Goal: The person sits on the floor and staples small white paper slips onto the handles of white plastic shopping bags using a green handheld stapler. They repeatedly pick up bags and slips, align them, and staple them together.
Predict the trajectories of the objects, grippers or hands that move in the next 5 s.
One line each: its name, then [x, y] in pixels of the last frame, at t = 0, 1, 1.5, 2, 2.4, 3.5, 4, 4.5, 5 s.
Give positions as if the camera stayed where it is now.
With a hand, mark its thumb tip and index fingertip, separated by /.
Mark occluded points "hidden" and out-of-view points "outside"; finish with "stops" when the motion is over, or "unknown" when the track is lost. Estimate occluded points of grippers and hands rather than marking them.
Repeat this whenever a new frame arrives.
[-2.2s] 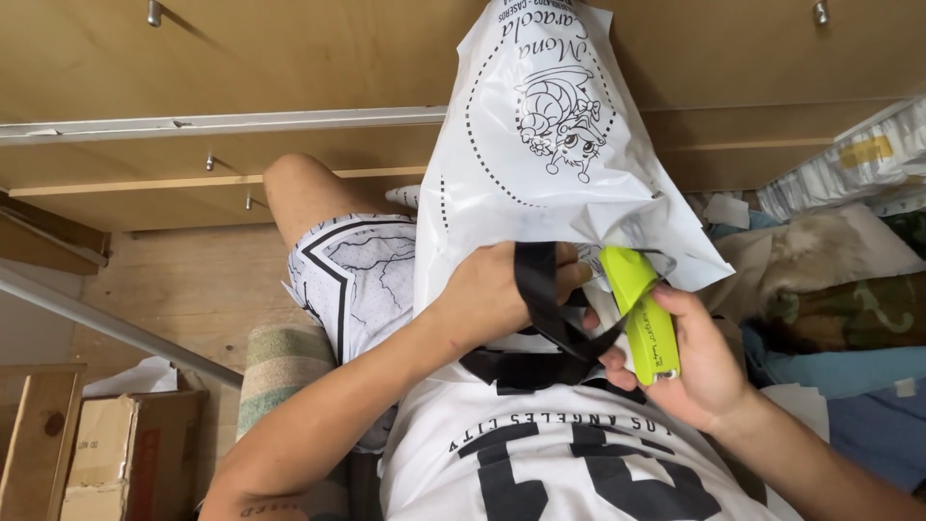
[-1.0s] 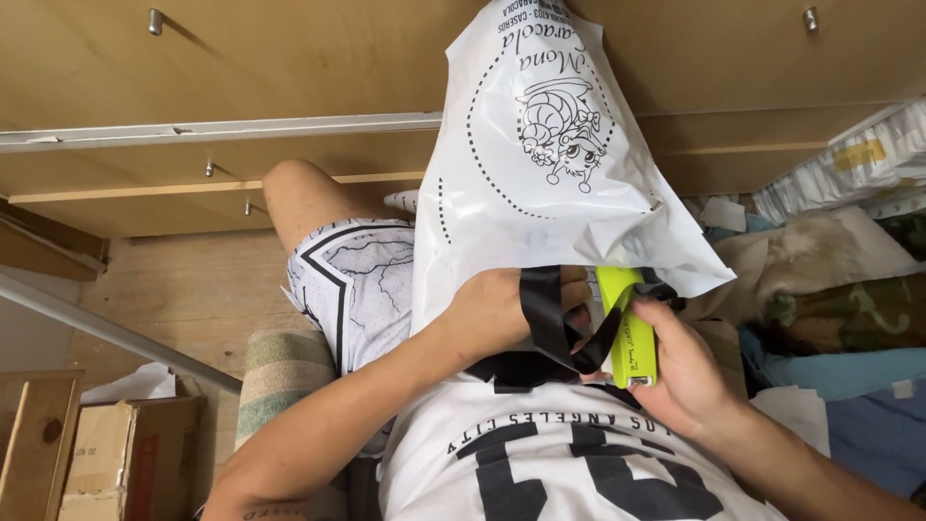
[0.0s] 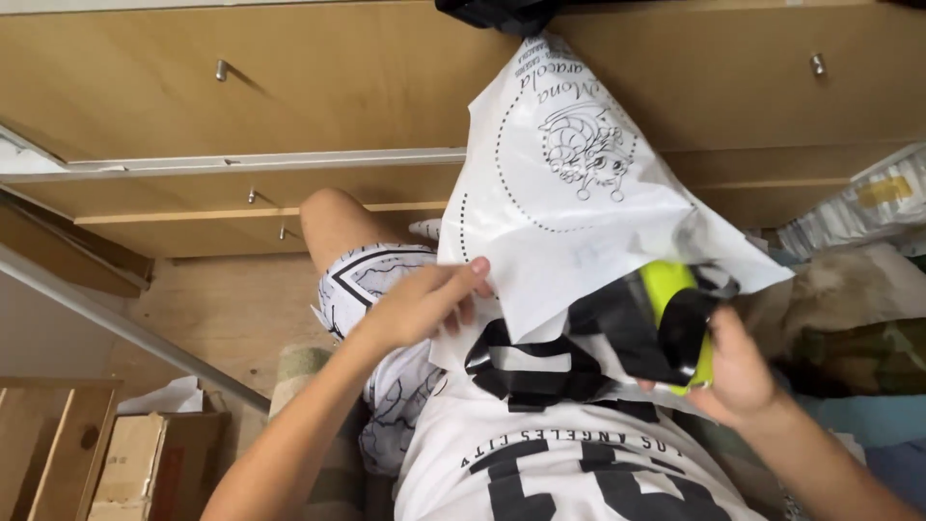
green and white stapler: [680, 321] [579, 333] [563, 320] stops
white printed plastic bag with black handles: [593, 210] outside outside outside outside outside outside outside outside
left hand: [479, 260]/[491, 305] outside/[330, 1] outside outside outside outside outside outside [390, 47]/[381, 17]
right hand: [701, 298]/[641, 321] [568, 337]/[544, 267] outside outside outside outside outside outside outside

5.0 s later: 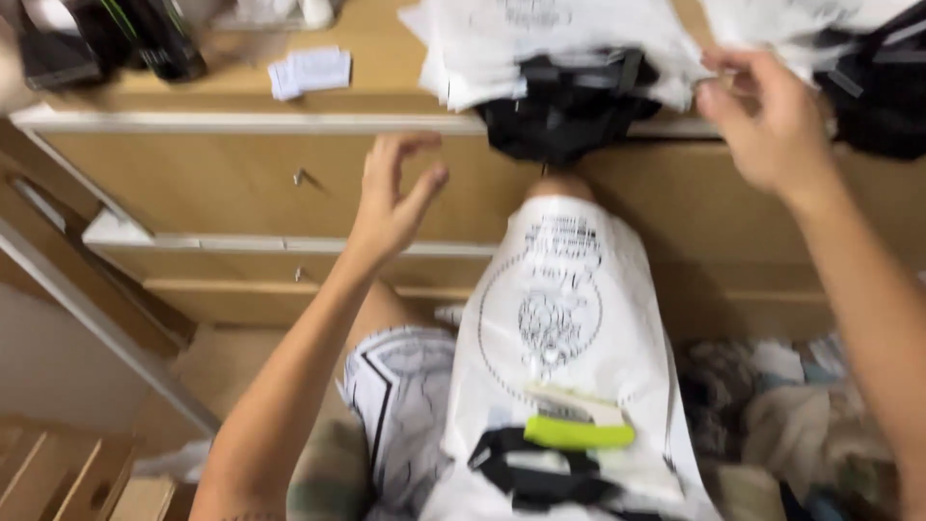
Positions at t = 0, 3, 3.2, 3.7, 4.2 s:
small white paper slip: hidden [482, 63] [499, 141] [587, 359] [563, 344]
left hand: [440, 168]/[435, 147] [450, 96]/[443, 78] [473, 174]/[476, 172] [546, 365]/[570, 353] [550, 350]/[552, 303]
right hand: [708, 93]/[713, 61] [477, 505]/[478, 517] [621, 259]/[614, 307] [632, 374]/[618, 331] [588, 436]/[606, 378]

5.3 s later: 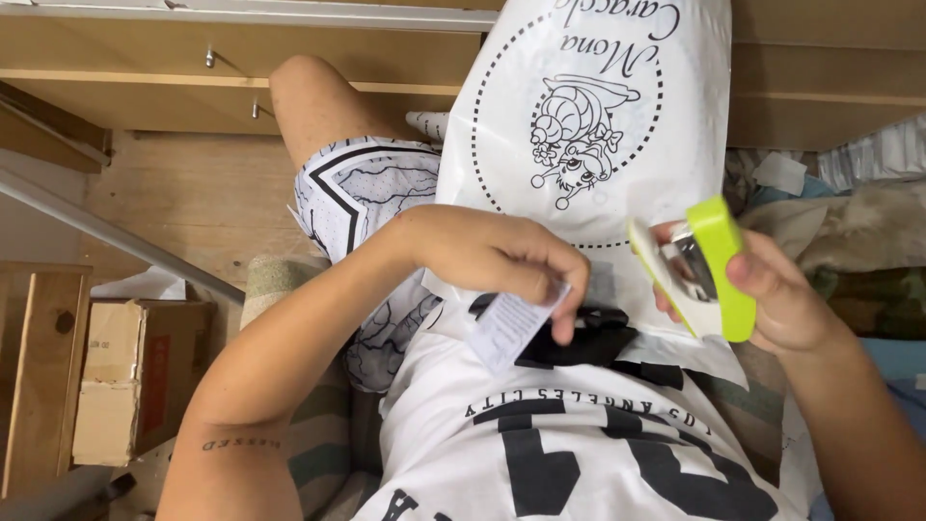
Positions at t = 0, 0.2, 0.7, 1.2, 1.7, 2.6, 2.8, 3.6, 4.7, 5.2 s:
green and white stapler: [697, 272] [686, 300] [667, 333] [668, 314] [707, 293] [716, 289] [727, 324] [719, 347] [718, 413] [668, 340]
white printed plastic bag with black handles: [582, 145] [582, 145] [582, 145] [582, 145] [587, 149] [586, 144] [584, 141] [592, 106] [611, 140] [579, 149]
small white paper slip: [512, 324] [503, 377] [491, 435] [495, 433] [471, 348] [490, 296] [494, 293] [510, 283] hidden [419, 186]
left hand: [546, 296]/[550, 323] [543, 350]/[544, 372] [546, 416]/[540, 432] [544, 412]/[551, 428] [562, 290]/[543, 313] [565, 256]/[556, 261] [572, 251]/[565, 253] [595, 212]/[589, 213] [571, 168]/[574, 156] [491, 117]/[505, 131]
right hand: [732, 264]/[656, 237] [701, 305]/[625, 269] [670, 364]/[619, 334] [671, 340]/[604, 295] [743, 300]/[640, 279] [732, 309]/[650, 244] [740, 365]/[660, 305] [716, 381]/[666, 289] [744, 446]/[646, 351] [685, 348]/[620, 299]

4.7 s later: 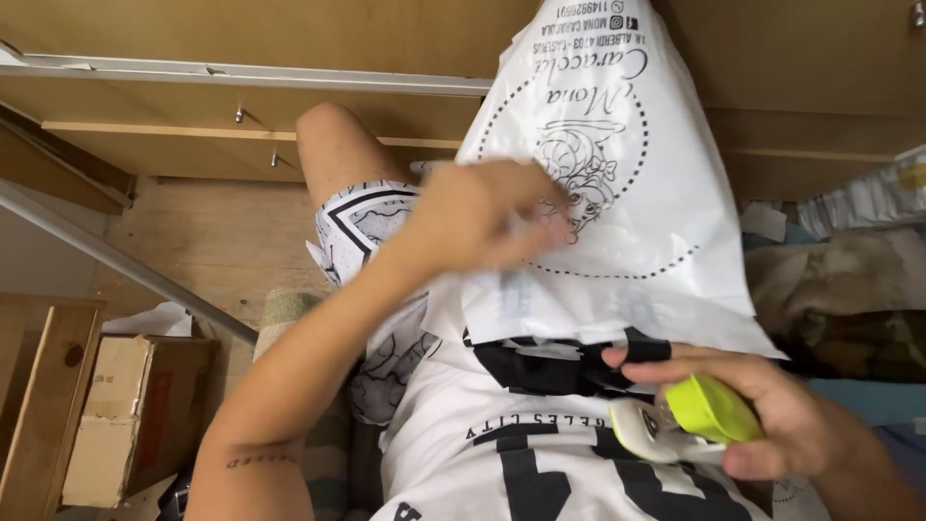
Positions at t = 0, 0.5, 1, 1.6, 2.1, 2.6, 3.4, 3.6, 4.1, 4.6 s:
green and white stapler: [687, 420] [649, 364] [612, 337] [577, 304] [602, 318] [601, 307] [622, 308] [624, 303] [622, 297] [648, 336]
white printed plastic bag with black handles: [593, 188] [568, 196] [493, 176] [454, 193] [456, 193] [452, 196] [434, 198] [437, 193] [432, 192] [467, 184]
stack of white plastic bags: [590, 205] [569, 210] [502, 186] [446, 207] [438, 213] [432, 218] stops
small white paper slip: hidden [425, 226] [356, 260] [345, 274] [298, 273] [295, 272] [406, 383] [427, 378] [413, 363] [331, 222]
left hand: [558, 211]/[561, 201] [490, 168]/[503, 180] [416, 178]/[400, 176] [356, 212]/[350, 193] [290, 179]/[278, 182] [309, 191]/[296, 202] [499, 353]/[485, 311] [496, 323]/[485, 315] [487, 275]/[467, 286] [396, 114]/[380, 124]
right hand: [718, 457]/[631, 376] [668, 375]/[609, 331] [618, 345]/[584, 324] [571, 301]/[563, 304] [601, 306]/[561, 297] [600, 294]/[564, 293] [637, 280]/[574, 294] [647, 270]/[570, 285] [648, 264]/[580, 275] [650, 315]/[608, 312]

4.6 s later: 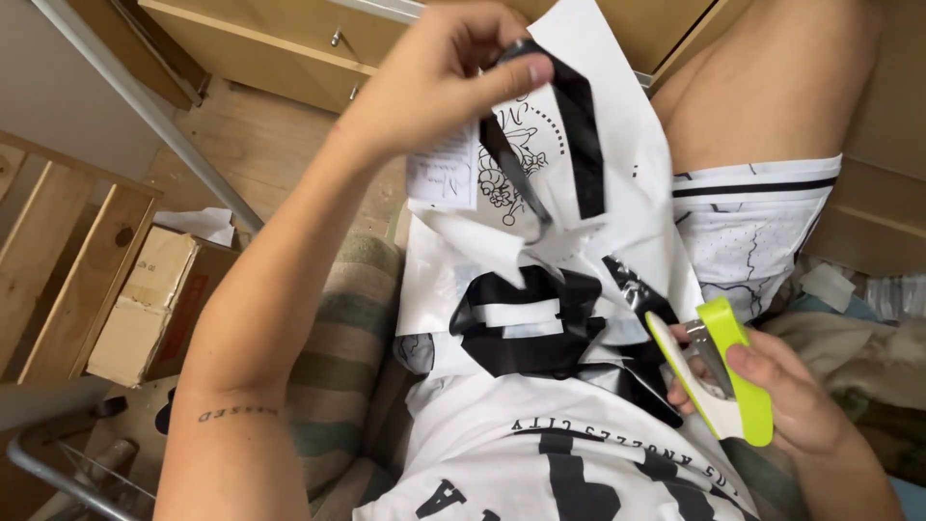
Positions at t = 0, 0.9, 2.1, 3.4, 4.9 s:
green and white stapler: [716, 373] [620, 280] [638, 218] [728, 280] [733, 268]
white printed plastic bag with black handles: [564, 166] [540, 159] [513, 150] [556, 154] [544, 134]
small white paper slip: [441, 171] [472, 251] hidden [575, 352] [627, 276]
left hand: [548, 72]/[525, 78] [553, 155]/[568, 107] [513, 250]/[529, 244] [548, 343]/[579, 341] [614, 266]/[629, 275]
right hand: [728, 354]/[674, 336] [601, 289]/[578, 240] [664, 181]/[587, 187] [786, 251]/[665, 215] [799, 245]/[668, 186]

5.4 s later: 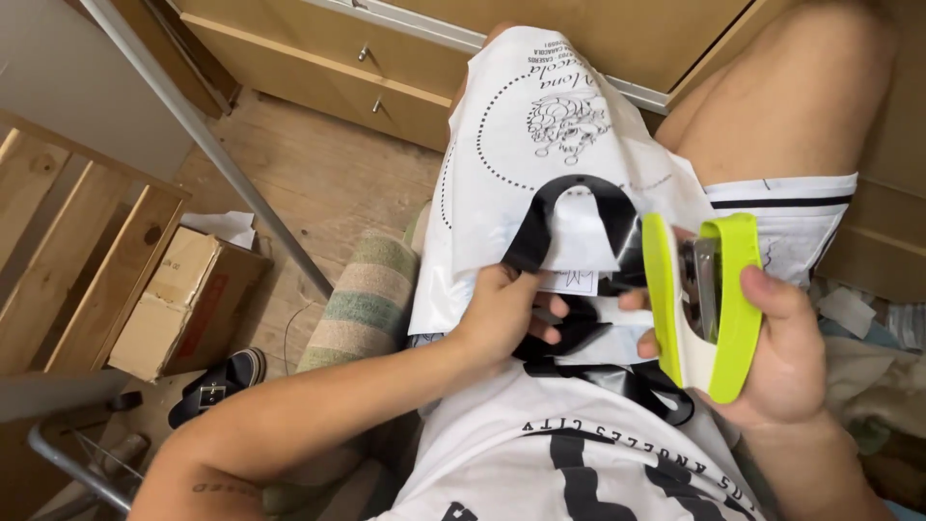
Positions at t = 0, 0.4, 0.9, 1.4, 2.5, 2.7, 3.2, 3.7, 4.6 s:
green and white stapler: [702, 304] [632, 367] [609, 332] [622, 320] [634, 304] [646, 345] [607, 338] [617, 322] [624, 326]
white printed plastic bag with black handles: [564, 159] [567, 165] [568, 173] [577, 176] [565, 167] [567, 169] [575, 168] [574, 160] [597, 173]
small white paper slip: [572, 278] [557, 273] [566, 282] hidden hidden [584, 250] hidden hidden [584, 234]
left hand: [540, 273]/[550, 292] [534, 259]/[535, 267] [541, 269]/[550, 280] [535, 293]/[536, 263] [555, 261]/[555, 254] [558, 256]/[554, 246] [569, 261]/[561, 258] [558, 240]/[591, 220] [537, 205]/[549, 198]
right hand: [748, 275]/[671, 233] [637, 373]/[586, 325] [619, 307]/[580, 280] [643, 288]/[586, 275] [664, 269]/[600, 264] [653, 323]/[595, 295] [596, 352]/[585, 263] [622, 305]/[598, 248] [633, 302]/[588, 257]

